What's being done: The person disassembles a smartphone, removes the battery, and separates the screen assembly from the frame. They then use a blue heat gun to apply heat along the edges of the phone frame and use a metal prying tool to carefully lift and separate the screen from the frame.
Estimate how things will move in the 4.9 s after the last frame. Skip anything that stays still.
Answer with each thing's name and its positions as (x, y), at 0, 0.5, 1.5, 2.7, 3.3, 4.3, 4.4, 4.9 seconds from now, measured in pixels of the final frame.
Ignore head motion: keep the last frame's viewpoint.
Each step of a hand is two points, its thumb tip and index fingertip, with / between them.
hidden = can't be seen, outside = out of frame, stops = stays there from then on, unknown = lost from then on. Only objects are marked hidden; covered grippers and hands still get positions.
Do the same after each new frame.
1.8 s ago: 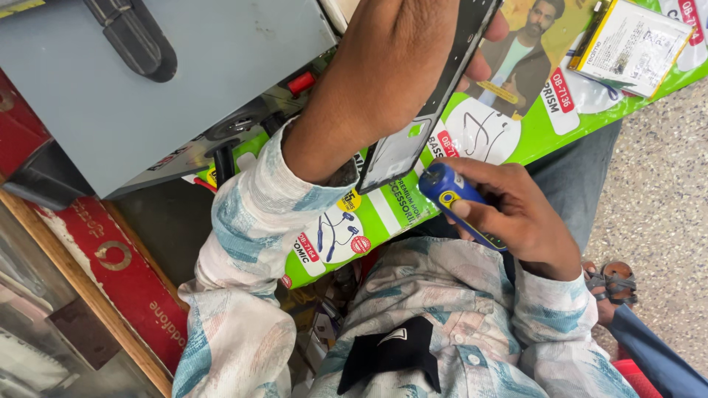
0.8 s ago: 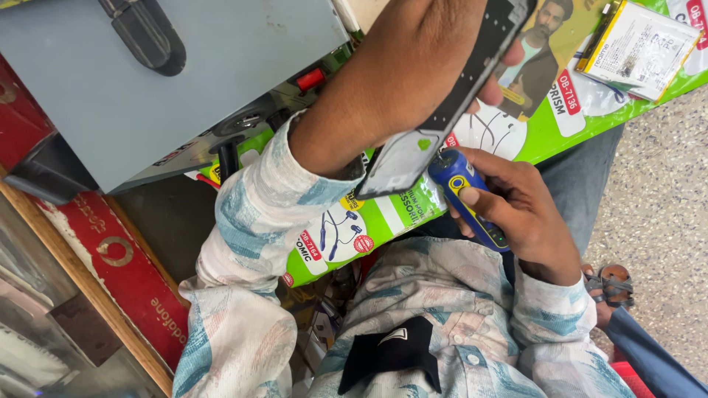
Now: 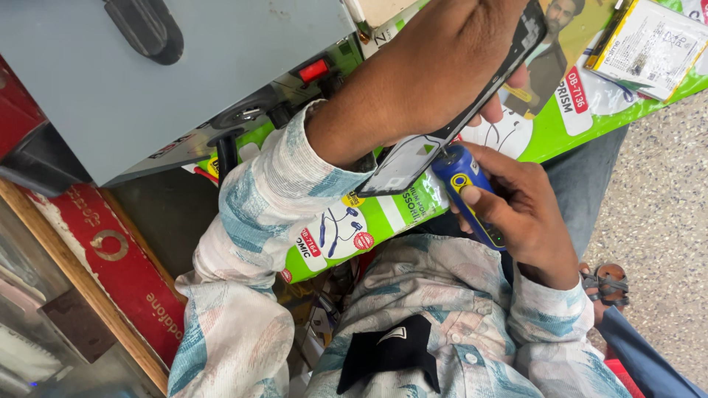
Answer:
black phone frame: (459, 119) (406, 167) (370, 180) hidden (364, 190) (361, 195) (361, 201) (367, 197)
blue and yellow handheld electric tool: (472, 196) (464, 203) (492, 190) (510, 188) (500, 190) (494, 200) (500, 198) (511, 198)
left hand: outside/(532, 10) (516, 12)/outside (523, 79)/(563, 18) (542, 100)/(520, 52) (546, 65)/(526, 58) (543, 77)/(535, 57) (550, 83)/(566, 42) (565, 124)/(564, 62)
right hand: (466, 194)/(448, 153) (460, 202)/(443, 161) (497, 171)/(467, 146) (516, 159)/(479, 144) (502, 166)/(468, 142) (498, 173)/(467, 155) (502, 172)/(469, 153) (515, 167)/(485, 153)

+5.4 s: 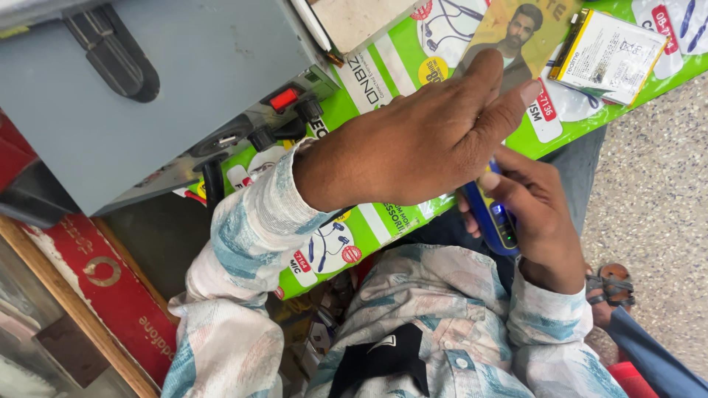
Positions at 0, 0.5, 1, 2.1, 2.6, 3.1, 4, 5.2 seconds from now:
black phone frame: (348, 208) (353, 204) (379, 189) (438, 183) (600, 107) outside outside outside
blue and yellow handheld electric tool: (489, 205) (493, 197) (508, 191) (560, 171) (592, 161) (511, 147) (535, 139) (493, 168)
left hand: (521, 111)/(501, 85) (513, 95)/(505, 82) (485, 98)/(504, 70) (523, 26)/(525, 136) (551, 140)/(618, 61) (528, 30)/outside outside outside
right hand: (492, 177)/(463, 164) (496, 180)/(468, 151) (514, 177)/(483, 141) (520, 173)/(557, 123) (615, 124)/(602, 119) (518, 112)/(501, 104) (611, 101)/(544, 84) (527, 153)/(461, 102)

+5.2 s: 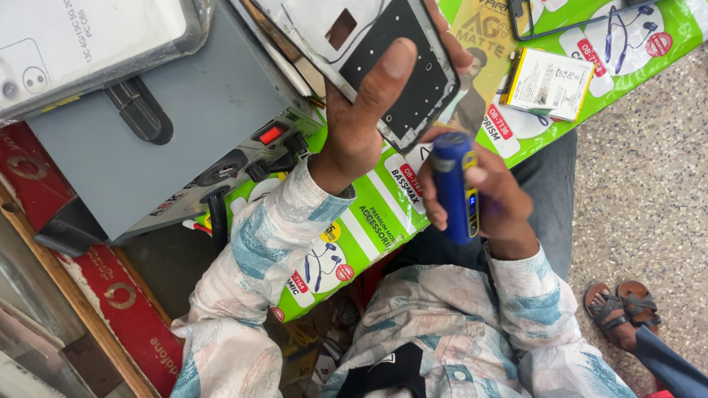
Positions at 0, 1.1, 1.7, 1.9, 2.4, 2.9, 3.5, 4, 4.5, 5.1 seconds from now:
black phone frame: (371, 46) (450, 84) (484, 133) (474, 116) (446, 89) (445, 82) (425, 76) (427, 93) (393, 80) (393, 76)
blue and yellow handheld electric tool: (456, 186) (431, 209) (446, 220) (437, 217) (432, 200) (447, 187) (431, 200) (431, 210) (431, 201) (437, 197)
left hand: (397, 56)/(433, 34) (437, 173)/(486, 69) (446, 217)/(498, 98) (437, 201)/(500, 92) (419, 181)/(487, 81) (413, 168)/(475, 92) (408, 144)/(476, 70) (400, 166)/(470, 54) (381, 127)/(458, 55) (372, 112)/(455, 56)
right hand: (478, 170)/(425, 135) (427, 198)/(404, 171) (452, 190)/(424, 171) (439, 201)/(410, 172) (432, 193)/(411, 153) (454, 173)/(424, 149) (426, 194)/(403, 160) (420, 198)/(398, 171) (430, 194)/(409, 154) (439, 191)/(415, 150)

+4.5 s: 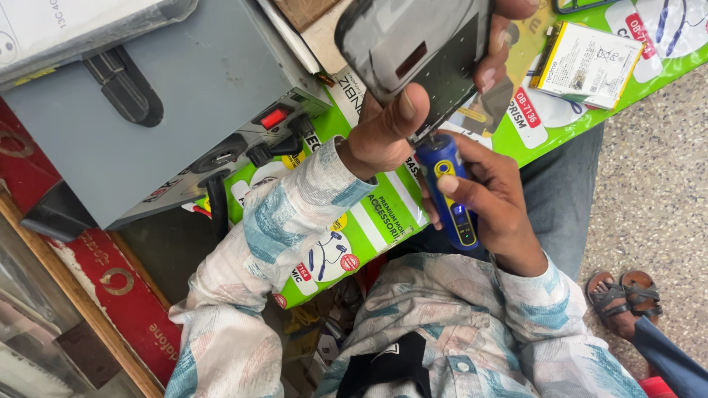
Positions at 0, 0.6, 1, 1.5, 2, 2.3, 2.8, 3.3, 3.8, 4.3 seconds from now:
black phone frame: (426, 55) (423, 50) (419, 49) (426, 40) (436, 34) (440, 28) (440, 31) (444, 36) (418, 50) (407, 43)
blue and yellow handheld electric tool: (448, 192) (455, 189) (448, 191) (469, 176) (463, 178) (461, 179) (461, 176) (461, 175) (454, 183) (456, 187)
left hand: (411, 114)/(503, 28) (398, 93)/(496, 28) (389, 85)/(495, 26) (389, 68)/(495, 24) (399, 48)/(492, 19) (402, 45)/(493, 19) (400, 43)/(490, 14) (406, 55)/(498, 30) outside/(455, 51) outside/(452, 20)
right hand: (448, 186)/(426, 139) (458, 182)/(433, 135) (451, 185)/(429, 135) (482, 159)/(452, 136) (471, 160)/(447, 139) (467, 159)/(444, 136) (467, 157)/(444, 132) (465, 157)/(445, 135) (450, 172)/(435, 129) (457, 182)/(432, 139)

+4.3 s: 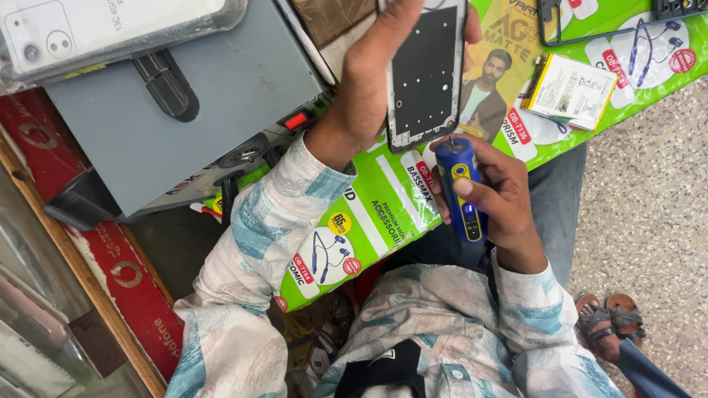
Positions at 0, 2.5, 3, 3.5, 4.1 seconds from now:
black phone frame: (425, 55) (462, 62) (433, 30) (424, 37) (435, 48)
blue and yellow handheld electric tool: (462, 190) (532, 132) (540, 103) (466, 190) (462, 186)
left hand: outside/(464, 38) (510, 80)/(527, 25) (410, 27)/(485, 40) (345, 38)/(475, 47) (376, 73)/(491, 60)
right hand: (463, 185)/(439, 147) (600, 6)/outside (498, 102)/(543, 83) (469, 178)/(431, 159) (462, 172)/(430, 160)

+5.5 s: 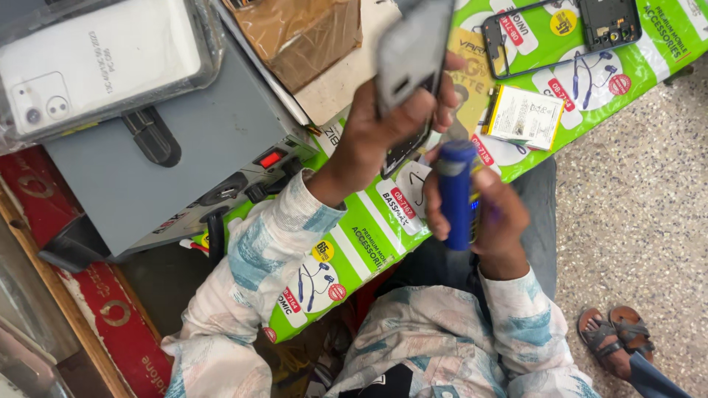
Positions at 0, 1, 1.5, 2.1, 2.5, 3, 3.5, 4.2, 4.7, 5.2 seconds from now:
black phone frame: (414, 77) (384, 84) (377, 112) (389, 140) (394, 139) (397, 161) (403, 164) (405, 164) (401, 176) (405, 175)
blue and yellow handheld electric tool: (457, 195) (435, 194) (422, 209) (418, 213) (417, 216) (430, 208) (435, 217) (447, 202) (450, 204) (444, 206)
left hand: (439, 98)/(456, 65) (342, 47)/(425, 63) (357, 47)/(411, 86) (397, 103)/(412, 144) (412, 137)/(418, 113) (403, 161)/(385, 157) (402, 173)/(375, 174) (402, 175)/(380, 180) (393, 191)/(381, 194) (398, 188)/(379, 191)
right hand: (489, 172)/(433, 157) (451, 181)/(419, 163) (433, 205)/(405, 191) (430, 206)/(405, 200) (421, 211)/(403, 192) (434, 196)/(416, 191) (431, 213)/(417, 196) (450, 193)/(430, 181) (456, 192)/(435, 183) (445, 196)/(428, 184)

